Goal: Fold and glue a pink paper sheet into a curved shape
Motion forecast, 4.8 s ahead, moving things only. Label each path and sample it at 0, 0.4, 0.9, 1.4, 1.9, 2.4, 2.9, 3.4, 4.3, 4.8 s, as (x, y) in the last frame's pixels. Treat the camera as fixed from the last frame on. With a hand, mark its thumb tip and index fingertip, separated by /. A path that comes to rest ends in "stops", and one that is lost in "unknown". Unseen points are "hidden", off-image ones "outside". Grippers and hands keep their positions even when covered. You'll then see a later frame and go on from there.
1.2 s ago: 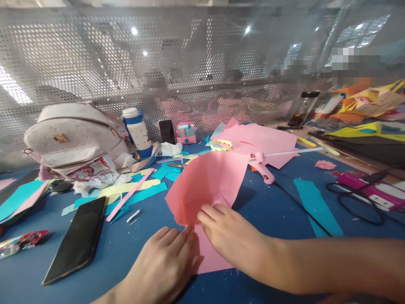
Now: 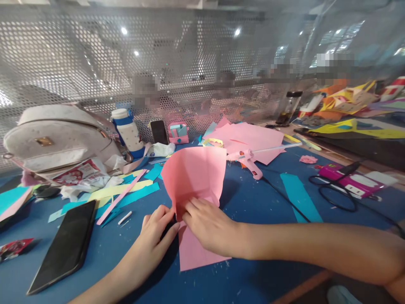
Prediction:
left hand: (177, 221)/(182, 226) (183, 224)/(184, 224) (177, 221)/(182, 222) (179, 234)/(178, 233) (178, 233)/(183, 224) (178, 235)/(183, 221) (179, 235)/(184, 220) (178, 235)/(184, 220) (173, 243)/(183, 229) unknown
right hand: (193, 222)/(186, 220) (193, 224)/(192, 226) (196, 224)/(186, 217) (196, 226)/(187, 218) (195, 225)/(187, 217) (195, 224)/(189, 220) (195, 224)/(190, 220) (194, 222)/(190, 223) (226, 258)/(204, 240) (212, 231)/(202, 218)

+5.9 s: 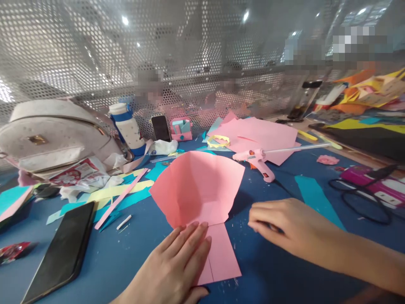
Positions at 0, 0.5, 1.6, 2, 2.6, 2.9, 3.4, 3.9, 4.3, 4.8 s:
pink hot glue gun: (255, 160) hidden (275, 217) (250, 204) (243, 189) (245, 188) (247, 193) (250, 197) (251, 199) (246, 204)
left hand: (212, 293)/(211, 240) (214, 278)/(219, 246) (231, 271)/(211, 220) (229, 269)/(210, 219) (230, 268)/(211, 219) (230, 266)/(211, 218) (230, 265)/(212, 218) (230, 266)/(212, 219) (230, 268)/(212, 219) (230, 269)/(212, 224)

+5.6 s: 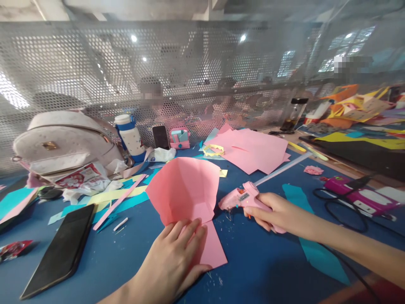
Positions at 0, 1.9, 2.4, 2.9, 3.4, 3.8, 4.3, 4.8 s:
curved folded pink paper sheet: (189, 205) (189, 200) (190, 200) (186, 198) (190, 203) (198, 205) stops
pink hot glue gun: (243, 198) (258, 174) stops
short white glue stick: (121, 224) (114, 230) (142, 238) (183, 251) hidden hidden hidden hidden
left hand: (213, 268)/(206, 226) (196, 246)/(203, 231) (194, 249)/(204, 227) (195, 252)/(202, 242) (199, 259)/(204, 231) stops
right hand: (241, 207)/(252, 218) (78, 275)/(86, 266) (95, 252)/(100, 249) (191, 253)/(190, 269) (210, 210)/(206, 217) (208, 208)/(207, 213) (208, 207)/(205, 210) (211, 210)/(209, 217)

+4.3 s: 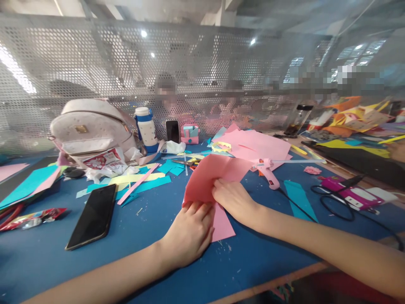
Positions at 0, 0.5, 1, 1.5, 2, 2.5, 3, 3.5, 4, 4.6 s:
short white glue stick: hidden hidden hidden hidden (239, 213) (231, 195) hidden hidden hidden hidden
left hand: (213, 227)/(216, 208) (214, 227)/(217, 209) (214, 228)/(218, 210) (213, 228)/(217, 209) (219, 231)/(219, 208) (234, 229)/(220, 201) (227, 216)/(222, 198) (231, 221)/(225, 206) (230, 226)/(223, 197) (224, 250)/(246, 227)
right hand: (221, 191)/(217, 195) (224, 194)/(221, 200) (228, 197)/(222, 203) (231, 202)/(227, 211) (243, 206)/(240, 214) (237, 194)/(233, 198) (235, 194)/(229, 196) stops

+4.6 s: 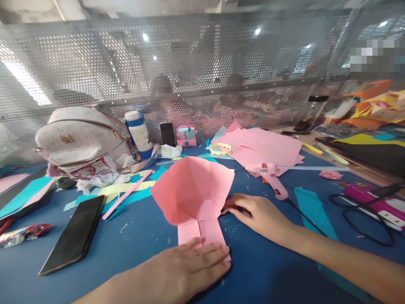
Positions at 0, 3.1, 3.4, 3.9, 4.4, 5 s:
pink hot glue gun: (269, 175) (245, 272) (220, 259) (206, 254) (205, 251) (214, 251)
left hand: (206, 296)/(236, 262) (180, 225)/(182, 226) (181, 223)/(178, 227) (183, 218)/(177, 225) stops
right hand: (231, 207)/(223, 210) (268, 276)/(263, 267) (228, 259)/(236, 249) (215, 247)/(223, 243) (214, 250)/(220, 242) (224, 262)/(232, 246)

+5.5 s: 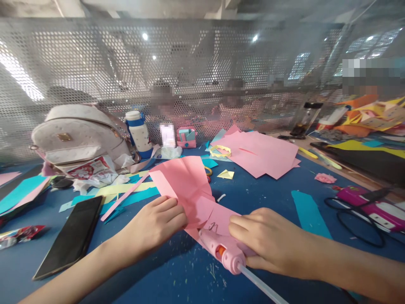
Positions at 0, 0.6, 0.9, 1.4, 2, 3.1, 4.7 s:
pink hot glue gun: (224, 249) (221, 250) (228, 250) (218, 248) (220, 257) (233, 248) (263, 193)
left hand: (185, 221)/(181, 229) (186, 223)/(181, 230) (186, 222)/(182, 230) (186, 224)/(182, 230) (185, 225)/(181, 232) (184, 225)/(181, 232) (178, 225)/(184, 224)
right hand: (234, 259)/(243, 247) (229, 258)/(238, 247) (239, 256)/(244, 246) (231, 261)/(238, 248) (236, 269)/(241, 257) (247, 256)/(252, 249) (263, 196)/(262, 200)

